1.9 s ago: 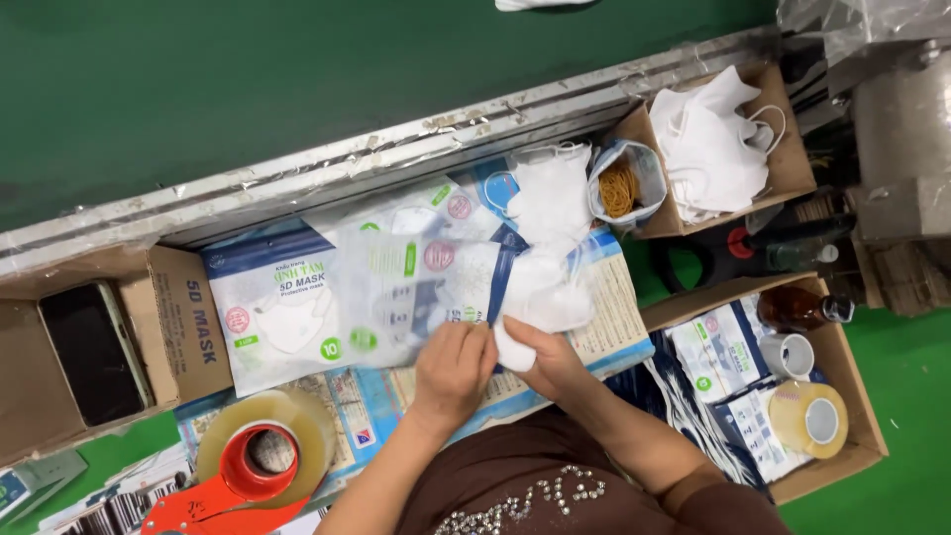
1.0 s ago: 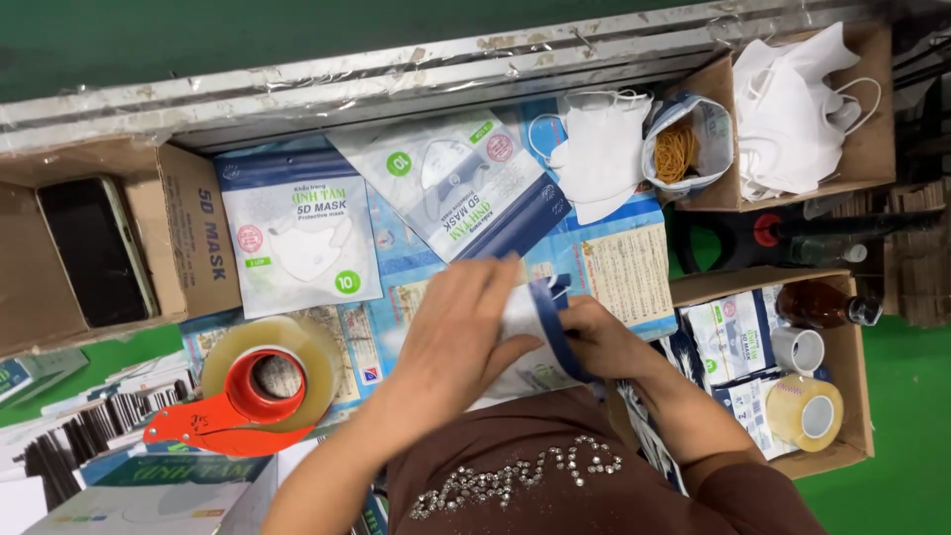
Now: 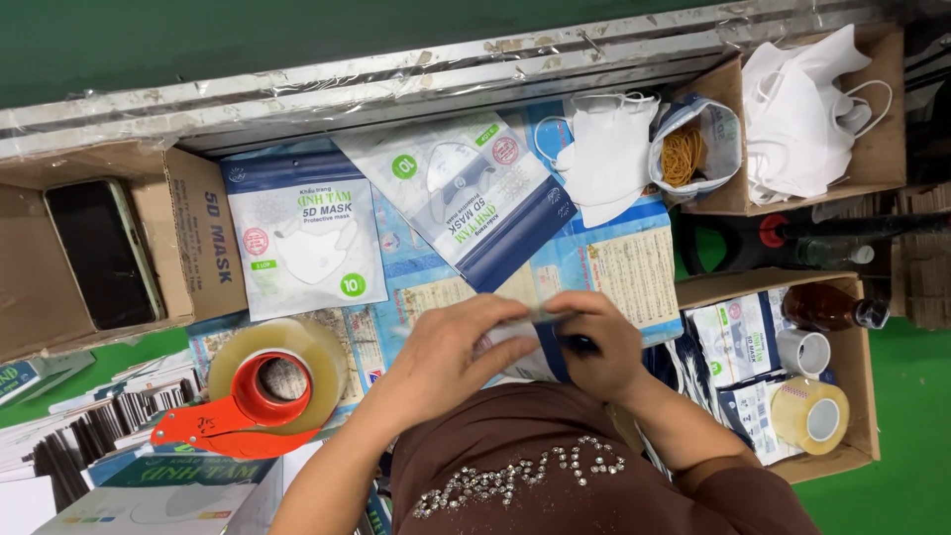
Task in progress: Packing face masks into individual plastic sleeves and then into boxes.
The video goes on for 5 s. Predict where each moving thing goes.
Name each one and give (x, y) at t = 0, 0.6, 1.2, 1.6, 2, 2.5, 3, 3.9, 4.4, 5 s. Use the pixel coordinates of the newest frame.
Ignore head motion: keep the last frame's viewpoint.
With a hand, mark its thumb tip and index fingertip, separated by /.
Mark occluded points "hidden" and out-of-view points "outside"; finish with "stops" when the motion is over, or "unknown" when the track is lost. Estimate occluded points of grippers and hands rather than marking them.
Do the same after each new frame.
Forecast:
white and blue mask pouch: (513, 345) (526, 342) (503, 332) (308, 222) (307, 239) stops
bunch of white face masks: hidden hidden hidden hidden outside outside (508, 248) (497, 356) (538, 367) (600, 249)
left hand: (528, 344)/(532, 317) (527, 342)/(521, 338) (467, 297)/(453, 282) (318, 241)/(247, 218) (336, 256)/(301, 230) (365, 299)/(345, 283) (474, 286)/(468, 252) (486, 358)/(486, 319) (508, 352)/(516, 330) (508, 247)/(508, 239)
right hand: (540, 336)/(555, 318) (543, 344)/(535, 326) (566, 343)/(568, 341) (520, 322)/(520, 317) (453, 157)/(458, 53) outside (525, 306)/(513, 213) (514, 342)/(506, 311) (527, 339)/(514, 296) (569, 263)/(555, 246)

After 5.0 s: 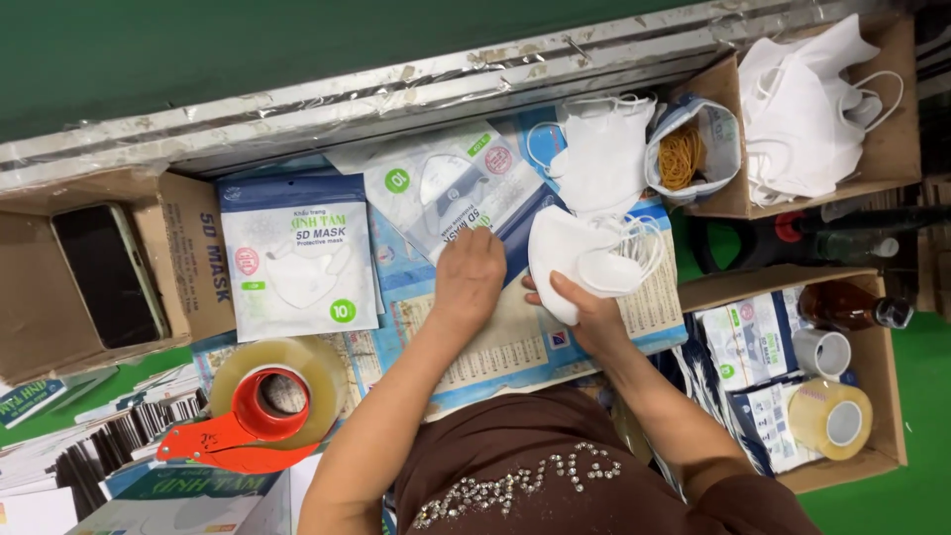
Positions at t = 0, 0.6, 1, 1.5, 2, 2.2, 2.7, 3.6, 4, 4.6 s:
white and blue mask pouch: (464, 196) (459, 198) (462, 202) (462, 274) (512, 354) (477, 366) (486, 380) (457, 338) (288, 253) (289, 259)
bunch of white face masks: (582, 262) (582, 273) (560, 265) (554, 352) hidden hidden hidden hidden hidden hidden
left hand: (493, 260)/(493, 252) (496, 246)/(492, 245) (481, 253)/(474, 254) (520, 327)/(507, 306) (564, 401)/(560, 360) (518, 386)/(503, 329) (503, 370)/(495, 364) (417, 337)/(410, 309) (281, 266)/(215, 234) (470, 288)/(418, 241)
right hand: (555, 275)/(542, 257) (553, 289)/(543, 260) (526, 293)/(524, 268) (533, 326)/(525, 294) (551, 361)/(541, 332) (554, 358)/(538, 351) (519, 365)/(514, 356) (543, 319)/(533, 325) (495, 342)/(493, 331) outside

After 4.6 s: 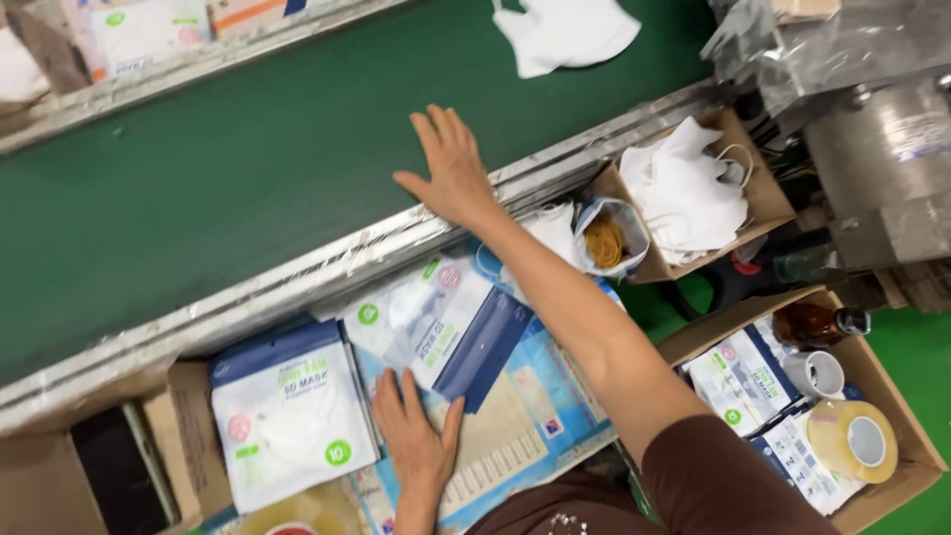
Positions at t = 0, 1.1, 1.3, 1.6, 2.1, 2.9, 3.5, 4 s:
bunch of white face masks: (568, 33) (500, 24) (471, 58) (426, 372) (461, 477) (499, 508) (526, 477) (530, 355)
left hand: (459, 400)/(403, 369) (448, 402)/(397, 375) (447, 400)/(400, 376) (433, 416)/(389, 381) (465, 465)/(435, 419) (491, 487)/(477, 445) (498, 461)/(501, 434) (464, 355)/(463, 344)
right hand: (401, 170)/(418, 106) (492, 82)/(508, 36) (489, 91)/(487, 69) (489, 353)/(466, 318) (492, 467)/(472, 429) (511, 487)/(488, 440) (511, 436)/(495, 387) (517, 379)/(507, 360)

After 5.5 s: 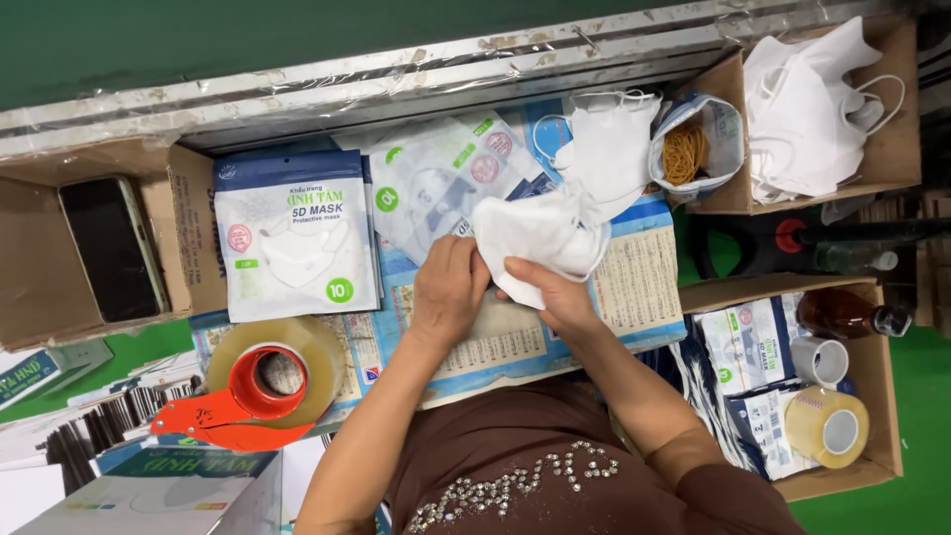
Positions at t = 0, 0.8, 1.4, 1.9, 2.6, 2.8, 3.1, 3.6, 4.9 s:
white and blue mask pouch: (446, 208) (438, 244) (490, 315) (494, 344) (499, 310) (464, 321) (301, 227) (309, 221) (285, 241)
bunch of white face masks: (535, 242) (561, 323) hidden hidden hidden hidden hidden hidden hidden
bunch of white face masks: hidden hidden hidden hidden hidden hidden hidden outside (498, 339)
left hand: (483, 258)/(478, 249) (491, 299)/(474, 286) (542, 351)/(535, 322) (519, 344)/(517, 325) (451, 309)/(445, 293) (433, 308)/(411, 284) (288, 241)/(232, 206) (302, 280)/(277, 262) (479, 347)/(471, 328)
right hand: (512, 261)/(507, 239) (513, 310)/(520, 284) (524, 330)/(516, 310) (545, 339)/(540, 314) (573, 330)/(555, 323) (537, 300)/(517, 301) (462, 238)/(459, 174) outside (533, 350)/(514, 300)

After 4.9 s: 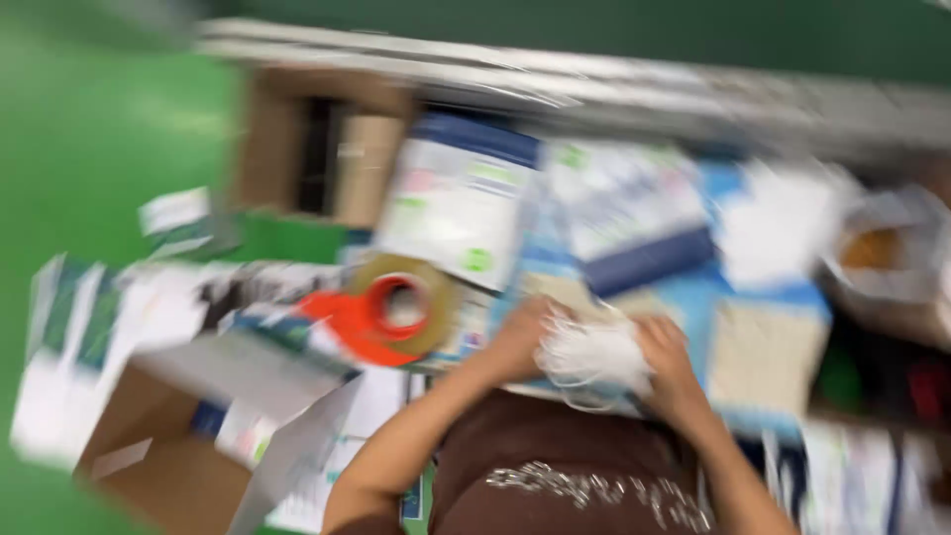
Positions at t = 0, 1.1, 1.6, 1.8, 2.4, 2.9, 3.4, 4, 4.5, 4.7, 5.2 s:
white and blue mask pouch: hidden (632, 202) (634, 195) (639, 191) (629, 196) (633, 201) (616, 254) (630, 342) (627, 369) (626, 359) (613, 371)
bunch of white face masks: (594, 357) hidden hidden (742, 280) (699, 270) (684, 295) (642, 339) hidden hidden hidden hidden
left hand: (576, 356)/(574, 336) (635, 266)/(646, 247) (637, 257)/(634, 254) (643, 251)/(642, 242) (617, 249)/(615, 246) (626, 265)/(633, 245) (654, 331)/(641, 295) (679, 350)/(698, 298) (661, 363)/(660, 351) (651, 346)/(647, 336) (646, 378)/(654, 360)

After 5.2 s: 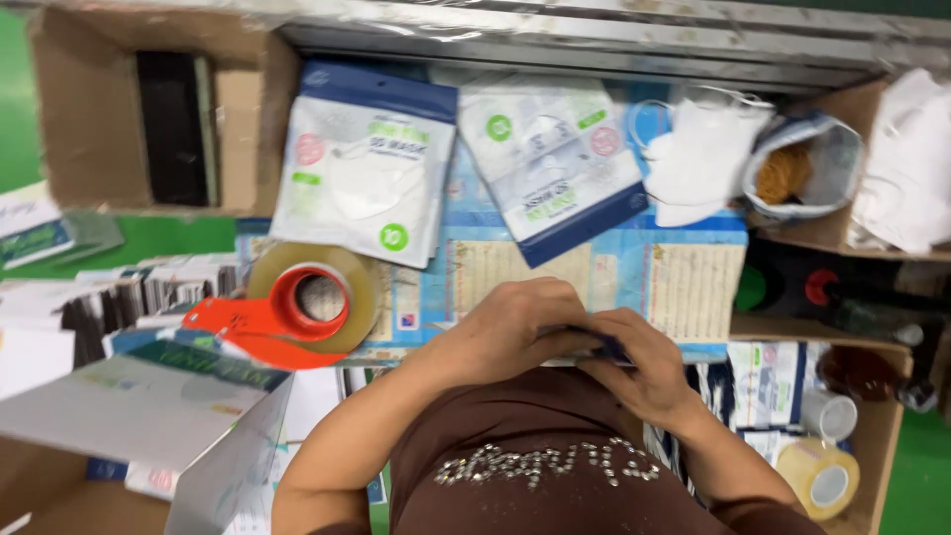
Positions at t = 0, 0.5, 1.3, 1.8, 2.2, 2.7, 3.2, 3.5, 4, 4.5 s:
white and blue mask pouch: (557, 342) (555, 312) (381, 174) (372, 173) (376, 208) (516, 359) (409, 291) (387, 291) (380, 303) (128, 465)
stack of filled mask pouches: (367, 163) (367, 163) (377, 180) (370, 178) (372, 195) (524, 314) (457, 277) (433, 274) (418, 280) (152, 420)
left hand: (591, 348)/(597, 328) (571, 298)/(562, 274) (351, 164)/(312, 143) (322, 161)/(294, 141) (338, 215)/(291, 148) (474, 307)/(474, 271) (401, 277)/(425, 261) (378, 284)/(408, 265) (362, 300)/(398, 278) (97, 496)/(116, 436)
right hand: (590, 351)/(593, 325) (613, 322)/(615, 313) (429, 209)/(447, 177) (374, 203)/(413, 145) (420, 254)/(446, 179) (551, 335)/(550, 308) (587, 314)/(572, 277) (576, 301)/(573, 272) (548, 398)/(561, 302) (571, 245)/(589, 217)

